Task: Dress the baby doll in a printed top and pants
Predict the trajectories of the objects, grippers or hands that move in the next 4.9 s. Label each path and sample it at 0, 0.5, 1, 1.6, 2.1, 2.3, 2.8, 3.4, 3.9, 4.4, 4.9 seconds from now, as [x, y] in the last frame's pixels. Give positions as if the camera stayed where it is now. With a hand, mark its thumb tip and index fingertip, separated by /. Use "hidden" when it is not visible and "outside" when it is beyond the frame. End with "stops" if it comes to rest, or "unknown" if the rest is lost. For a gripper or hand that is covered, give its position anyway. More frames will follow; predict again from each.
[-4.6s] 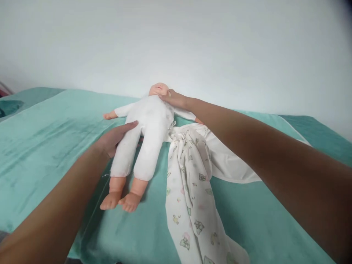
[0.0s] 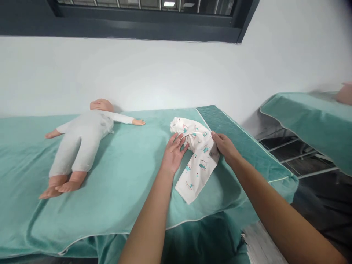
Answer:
white baby top with teal print: [196, 154] [192, 150] [183, 153] [187, 155] [195, 158] [197, 159] [152, 153] [129, 180] [158, 170] [157, 190] [150, 209]
white baby pants with teal print: hidden hidden hidden [210, 151] [264, 137] [230, 157] [244, 153] stops
left hand: [180, 141]/[177, 134] [187, 142]/[184, 132] [162, 137]/[183, 135] [180, 144]/[179, 139] [175, 139]/[176, 135] [184, 148]/[177, 136] [158, 116]/[154, 123] [152, 138]/[154, 130] [139, 129]/[153, 118] [145, 120]/[156, 115] [145, 142]/[150, 131]
right hand: [210, 132]/[208, 138] [192, 125]/[190, 119] [182, 159]/[179, 141] [210, 149]/[210, 145] [264, 132]/[267, 131] [228, 155]/[231, 147] [211, 158]/[212, 141] [220, 158]/[215, 147] [180, 122]/[171, 118] [167, 139]/[161, 130] [174, 151]/[162, 141]

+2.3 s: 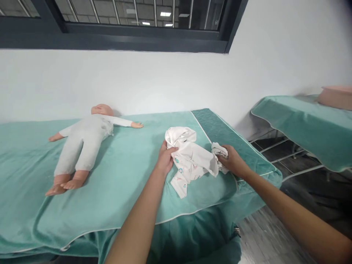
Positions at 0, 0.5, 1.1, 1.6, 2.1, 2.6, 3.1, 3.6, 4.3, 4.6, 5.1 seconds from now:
white baby top with teal print: [188, 156] [149, 146] [136, 162] [155, 153] [154, 159] [151, 170] [163, 165] [155, 155] [163, 168] [159, 160] [161, 153]
white baby pants with teal print: [221, 156] [232, 152] stops
left hand: [178, 148]/[172, 137] [153, 119]/[150, 126] [148, 138]/[150, 132] [137, 131]/[149, 121] [142, 123]/[151, 119] [142, 141]/[146, 132] [145, 133]/[154, 131] [130, 125]/[138, 121] [126, 135]/[115, 141] [141, 140]/[139, 137] [152, 140]/[149, 133]
right hand: [218, 153]/[222, 146] [203, 157]/[204, 142] [211, 156]/[206, 147] [171, 124]/[164, 121] [160, 138]/[155, 131] [165, 147]/[155, 139] [160, 140]/[160, 132] [176, 116]/[165, 112] [198, 126]/[189, 127] [174, 138]/[169, 132] [165, 140]/[170, 130]

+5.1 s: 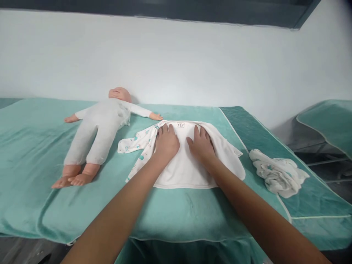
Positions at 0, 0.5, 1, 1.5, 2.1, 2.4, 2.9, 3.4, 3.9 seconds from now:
white baby top with teal print: [183, 154] [184, 143] [185, 143] [187, 143] [181, 144] [180, 143] stops
left hand: [174, 136]/[171, 127] [177, 127]/[171, 119] [180, 139]/[172, 131] [193, 159]/[188, 146] [215, 160]/[214, 149] [221, 150]/[218, 142] [215, 140]/[214, 130] [215, 140]/[214, 134] [214, 140]/[213, 134]
right hand: [189, 137]/[195, 127] [191, 127]/[196, 122] [193, 140]/[196, 131] [208, 178]/[202, 163] [227, 137]/[232, 140] [235, 127]/[235, 127] [230, 131]/[236, 127] [241, 125]/[239, 123] [232, 129]/[239, 124]

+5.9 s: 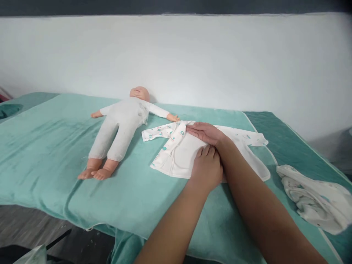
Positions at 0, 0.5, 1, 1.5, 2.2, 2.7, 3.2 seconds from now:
left hand: [220, 164]/[219, 154] [159, 164]/[163, 154] [162, 159]/[159, 153] [153, 155]/[153, 150] [150, 137]/[151, 130] [168, 156]/[172, 153] [166, 152]/[165, 159]
right hand: [190, 125]/[192, 125] [182, 129]/[184, 128] [188, 122]/[191, 123] [179, 130]/[179, 126] [184, 130]/[181, 127] [206, 140]/[205, 131] [214, 142]/[220, 134]

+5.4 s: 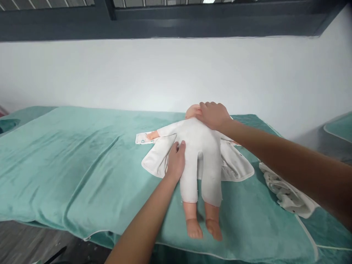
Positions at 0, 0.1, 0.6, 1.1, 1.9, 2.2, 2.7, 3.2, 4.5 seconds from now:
baby doll: [199, 143] [199, 145] [202, 144] [208, 145] [209, 144] [207, 147] [203, 144] [193, 143] [185, 138]
white baby top with teal print: [168, 155] [168, 155] [176, 160] [176, 160] [175, 157] [176, 158] [176, 156] [175, 147] [217, 155]
left hand: [184, 141]/[186, 145] [179, 141]/[184, 146] [172, 143]/[171, 139] [159, 136]/[157, 138] [158, 136]/[159, 137] [162, 137]/[161, 136] [167, 135]/[165, 139] [180, 117]/[178, 120] [217, 135]/[222, 130]
right hand: [194, 116]/[199, 110] [181, 122]/[183, 116] [166, 130]/[167, 125] [167, 139]/[174, 134] [178, 125]/[178, 123] [220, 126]/[219, 125] [218, 127]/[218, 123] [207, 131]/[212, 123] [203, 136]/[198, 129]

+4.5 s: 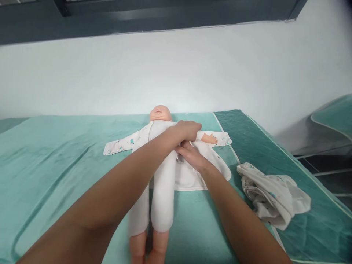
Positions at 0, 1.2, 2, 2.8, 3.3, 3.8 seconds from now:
baby doll: [158, 145] [156, 145] [158, 160] [158, 160] [160, 158] [166, 148]
white baby top with teal print: [187, 165] [188, 160] [164, 155] [157, 156] [162, 152] [167, 142]
left hand: [192, 140]/[199, 133] [185, 136]/[187, 126] [156, 127]/[157, 124] [146, 154]/[148, 142] [139, 149]/[147, 149] [150, 138]/[155, 134]
right hand: [172, 144]/[169, 135] [208, 123]/[201, 129] [179, 150]/[170, 144] [168, 152]/[164, 148] [182, 142]/[190, 154] [184, 134]/[188, 139]

